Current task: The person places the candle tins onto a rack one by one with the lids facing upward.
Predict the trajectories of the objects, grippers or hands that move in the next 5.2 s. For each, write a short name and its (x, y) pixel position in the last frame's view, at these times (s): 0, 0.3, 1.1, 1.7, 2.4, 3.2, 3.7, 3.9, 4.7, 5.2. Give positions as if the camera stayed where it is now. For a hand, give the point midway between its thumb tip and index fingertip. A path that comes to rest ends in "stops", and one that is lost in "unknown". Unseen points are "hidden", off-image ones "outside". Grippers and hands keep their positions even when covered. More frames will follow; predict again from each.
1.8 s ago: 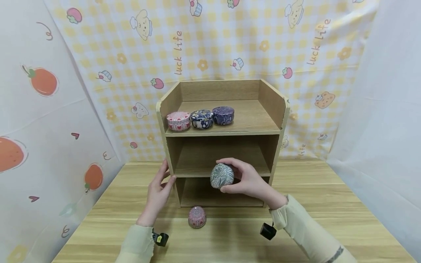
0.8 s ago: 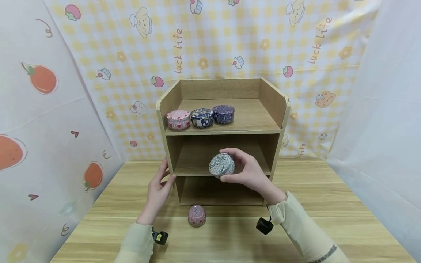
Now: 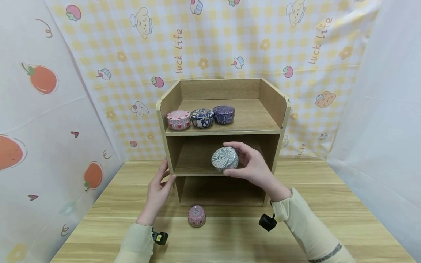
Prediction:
white and green leaf-patterned candle tin: (224, 159) (227, 156) (231, 150) (233, 145) (236, 137) (240, 128) (244, 118) (246, 115) (248, 110) (247, 111)
right hand: (222, 159) (223, 156) (229, 151) (232, 144) (234, 136) (238, 126) (242, 116) (243, 112) (245, 106) (244, 108)

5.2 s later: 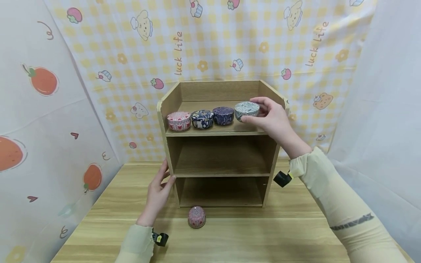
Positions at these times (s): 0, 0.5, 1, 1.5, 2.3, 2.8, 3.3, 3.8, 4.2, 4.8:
right hand: (244, 109) (243, 111) (242, 114) (242, 116) (242, 116) (242, 111) (246, 109) (227, 156) (211, 188) (200, 206)

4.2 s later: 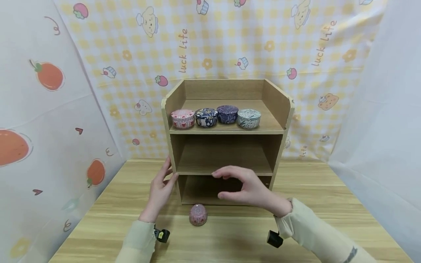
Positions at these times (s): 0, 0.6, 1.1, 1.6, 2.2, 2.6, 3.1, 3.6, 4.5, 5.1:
right hand: (214, 187) (203, 205) (197, 209) (195, 206) (194, 212) (192, 213) stops

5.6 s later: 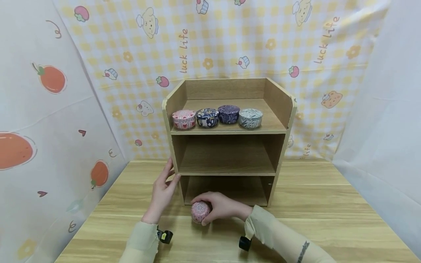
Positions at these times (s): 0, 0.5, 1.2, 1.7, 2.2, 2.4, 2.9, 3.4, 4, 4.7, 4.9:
pink heart-patterned candle tin: (201, 212) (200, 209) (200, 206) (200, 204) (200, 203) (200, 202) (200, 201) (201, 199) stops
right hand: (194, 215) (194, 213) (193, 210) (194, 207) (194, 203) (193, 203) (194, 203) (194, 201) (195, 199) stops

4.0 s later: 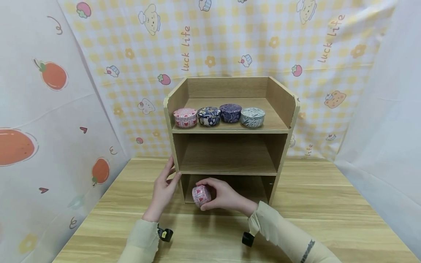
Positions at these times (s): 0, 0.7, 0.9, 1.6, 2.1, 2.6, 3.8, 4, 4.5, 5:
pink heart-patterned candle tin: (202, 196) (202, 195) (203, 195) (204, 193) (204, 193) (206, 192) (207, 190) (208, 189) (210, 189) (213, 187)
right hand: (195, 198) (196, 196) (196, 196) (198, 195) (198, 194) (200, 193) (203, 190) (203, 190) (206, 190) (209, 188)

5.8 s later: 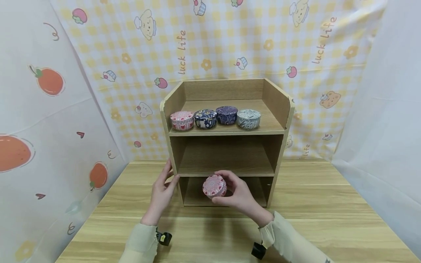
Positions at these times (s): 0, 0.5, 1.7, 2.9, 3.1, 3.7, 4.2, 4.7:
pink heart-patterned candle tin: (214, 187) (219, 183) (232, 174) (240, 165) (244, 162) (255, 152) (266, 142) (275, 133)
right hand: (211, 187) (217, 183) (230, 174) (239, 166) (242, 162) (253, 152) (265, 141) (275, 129)

